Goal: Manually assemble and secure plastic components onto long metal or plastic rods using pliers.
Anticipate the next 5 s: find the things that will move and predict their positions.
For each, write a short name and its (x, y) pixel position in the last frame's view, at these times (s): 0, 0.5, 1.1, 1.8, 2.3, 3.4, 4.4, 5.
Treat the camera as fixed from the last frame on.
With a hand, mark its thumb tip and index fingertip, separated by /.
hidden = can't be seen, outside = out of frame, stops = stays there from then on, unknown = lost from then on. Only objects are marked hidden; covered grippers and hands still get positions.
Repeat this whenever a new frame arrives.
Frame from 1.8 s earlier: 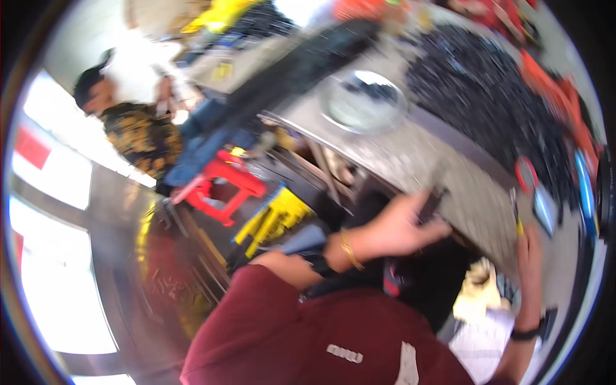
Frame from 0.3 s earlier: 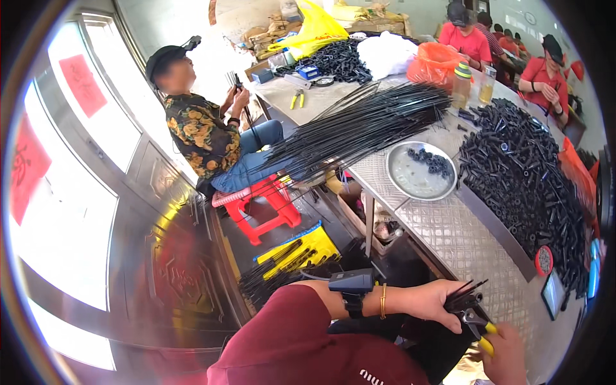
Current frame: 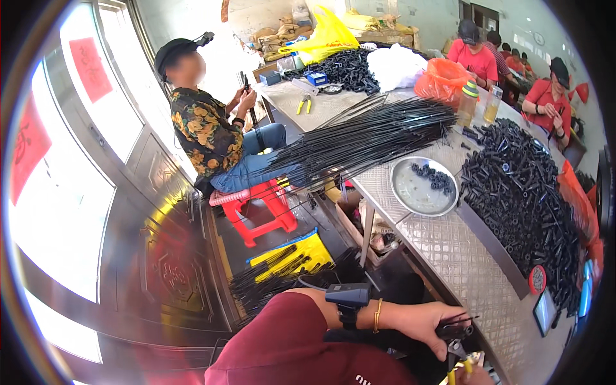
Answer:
yellow-handled pliers: (459, 361) (465, 360) (447, 371) (435, 370) (451, 355) (450, 358) (473, 317) (472, 307)
black rod bundle with tubular runner: (454, 329) (455, 327) (441, 332) (441, 331) (446, 321) (445, 321) (447, 291) (451, 286)
left hand: (439, 361)/(465, 330) (448, 359)/(460, 332) (434, 357)/(449, 337) (425, 367)/(454, 342) (440, 356)/(457, 333) (442, 354)/(452, 337) (450, 278)/(454, 291) (454, 273)/(463, 284)
right hand: (460, 375)/outside (456, 380)/(454, 367) outside/(438, 366) outside (452, 380)/(460, 355) (461, 372)/(445, 381) (487, 338)/(495, 320) (486, 325)/(492, 307)

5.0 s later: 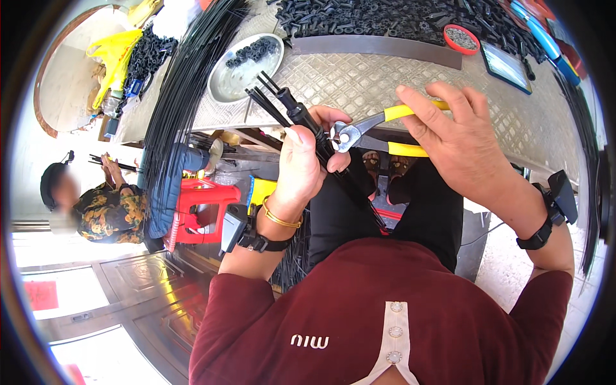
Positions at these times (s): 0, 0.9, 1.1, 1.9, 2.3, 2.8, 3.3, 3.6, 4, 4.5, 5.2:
yellow-handled pliers: (383, 133) (393, 176) (391, 177) (434, 170) (442, 173) (385, 167) (389, 205) (397, 197) (396, 195) (406, 147) (407, 147)
black rod bundle with tubular runner: (318, 140) (333, 139) (336, 141) (365, 152) (367, 158) (292, 140) (326, 151) (334, 149) (343, 142) (347, 133) (349, 130)
left hand: (283, 131)/(345, 120) (353, 142)/(359, 149) (355, 145)/(358, 158) (393, 198)/(380, 161) (393, 208)/(385, 161) (284, 160)/(333, 130) (330, 167)/(367, 160) (337, 174)/(371, 160) (338, 162)/(377, 152) (330, 126)/(368, 119) (337, 127)/(371, 124)
right hand: (426, 139)/(412, 112) (403, 207)/(398, 204) (397, 209)/(393, 206) (447, 195)/(430, 161) (459, 187)/(444, 163) (421, 195)/(386, 150) (411, 221)/(408, 240) (422, 213)/(417, 230) (412, 214)/(410, 223) (447, 166)/(439, 157) (438, 164)/(427, 148)

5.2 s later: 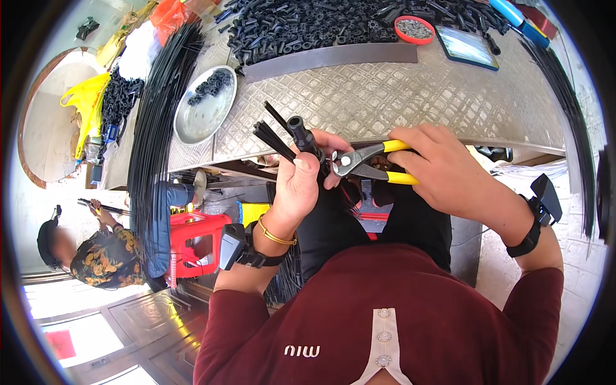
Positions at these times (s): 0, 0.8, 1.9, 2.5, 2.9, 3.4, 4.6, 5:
yellow-handled pliers: (379, 163) (377, 162) (412, 29) (405, 16) (401, 14) (343, 130) (361, 135) (364, 136)
black rod bundle with tubular runner: (316, 159) (315, 158) (291, 152) (291, 143) (299, 134) (317, 171) (330, 177) (331, 174)
left hand: (300, 162)/(340, 146) (304, 166)/(341, 148) (266, 146)/(311, 134) (271, 144)/(317, 138) (276, 129)/(323, 112) (360, 184)/(331, 119) (326, 192)/(344, 135) (334, 186)/(344, 136)
right hand: (413, 174)/(400, 160) (411, 175)/(396, 158) (431, 54)/(424, 39) (418, 31)/(419, 26) (398, 33)/(394, 42) (348, 167)/(344, 170) (349, 168)/(347, 181) (349, 171)/(347, 177)

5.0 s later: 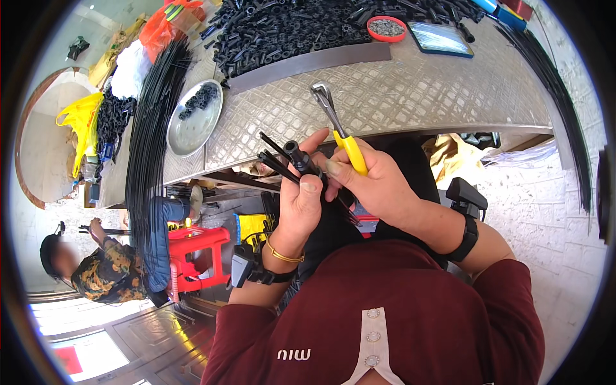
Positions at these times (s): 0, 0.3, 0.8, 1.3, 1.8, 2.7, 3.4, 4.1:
yellow-handled pliers: (341, 132) (326, 155) (364, 159) (361, 181) (356, 175) (346, 166) (404, 98) (425, 77)
black rod bundle with tubular runner: (312, 170) (311, 175) (293, 184) (292, 183) (292, 182) (284, 175) (249, 180) (197, 215)
left hand: (313, 179)/(323, 135) (316, 190)/(325, 136) (331, 209)/(310, 143) (343, 202)/(313, 168) (341, 199)/(311, 166) (331, 183)/(304, 156) (292, 171)/(270, 147) (115, 215)/(123, 209)
right hand: (328, 166)/(328, 173) (328, 179)/(324, 164) (379, 179)/(375, 162) (387, 188)/(378, 180) (386, 178)/(367, 159) (370, 173)/(362, 157) (420, 118)/(416, 105) (442, 380)/outside

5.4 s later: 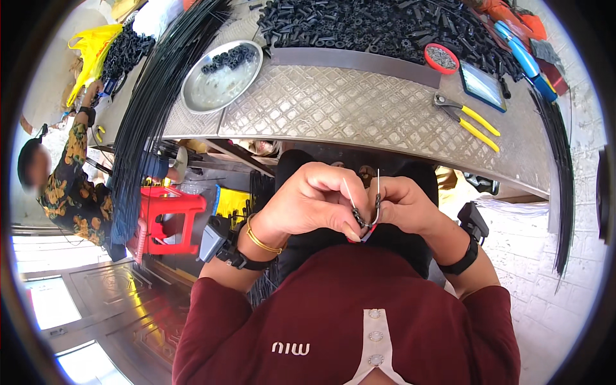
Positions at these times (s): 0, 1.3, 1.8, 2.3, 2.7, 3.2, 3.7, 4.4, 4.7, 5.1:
black rod bundle threaded on wire: (367, 219) (349, 188) (333, 172) (337, 158) (336, 154) (344, 164) (339, 164) (344, 185) (335, 193) (334, 203)
round black plastic cap: hidden (208, 64) (291, 95) (304, 117) (308, 113) (314, 125) (318, 128) (327, 160) (327, 173) (324, 193)
left hand: (357, 231)/(357, 213) (207, 70)/(207, 63) (276, 86)/(290, 86) (294, 104)/(294, 105) (294, 108)/(296, 106) (315, 145)/(312, 117) (315, 148)/(322, 114) (323, 183)/(342, 146) (313, 204)/(353, 122) (306, 225)/(338, 164)
right hand: (376, 215)/(374, 215) (347, 195)/(339, 191) (321, 169)/(320, 178) (326, 153)/(324, 166) (326, 152)/(326, 162) (326, 163)/(323, 171) (333, 161)/(326, 175) (331, 191)/(328, 190) (333, 209)/(332, 203) (340, 221)/(338, 203)

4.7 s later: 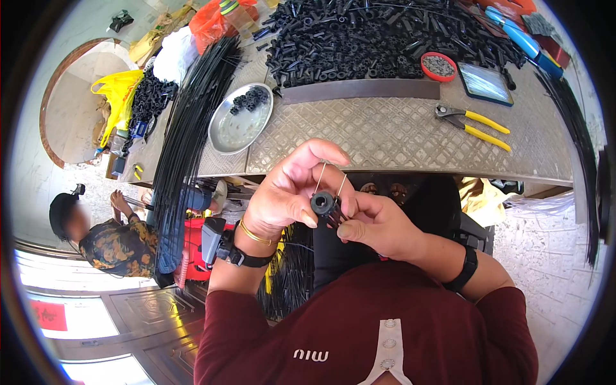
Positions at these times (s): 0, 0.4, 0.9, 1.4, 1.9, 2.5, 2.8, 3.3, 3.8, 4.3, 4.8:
yellow-handled pliers: (471, 123) (471, 123) (471, 123) (471, 123) (471, 123) (471, 123) (471, 123) (471, 123) (460, 122) (402, 166) (398, 167)
black rod bundle threaded on wire: (337, 218) (335, 226) (349, 205) (335, 210) (335, 209) (352, 210) (342, 194) (349, 195) (349, 178) (357, 206) (356, 206)
round black plastic cap: (322, 202) (319, 220) (332, 192) (335, 198) (326, 198) (332, 187) (332, 186) (345, 186) (341, 166) (345, 173) (344, 176)
left hand: (310, 229)/(344, 155) (304, 246)/(330, 194) (321, 193)/(334, 136) (354, 220)/(348, 193) (349, 206)/(335, 194) (354, 193)/(348, 165) (353, 192)/(349, 169) (362, 190)/(356, 172) (362, 158)/(359, 169) (327, 147)/(373, 157) (328, 149)/(372, 159)
right hand: (339, 231)/(341, 225) (346, 241)/(345, 225) (325, 227)/(339, 235) (326, 229)/(325, 221) (352, 221)/(354, 177) (369, 192)/(369, 188) (373, 192)/(366, 178) (380, 187)/(382, 180) (468, 141)/(473, 132) (428, 182)/(414, 160) (424, 176)/(412, 158)

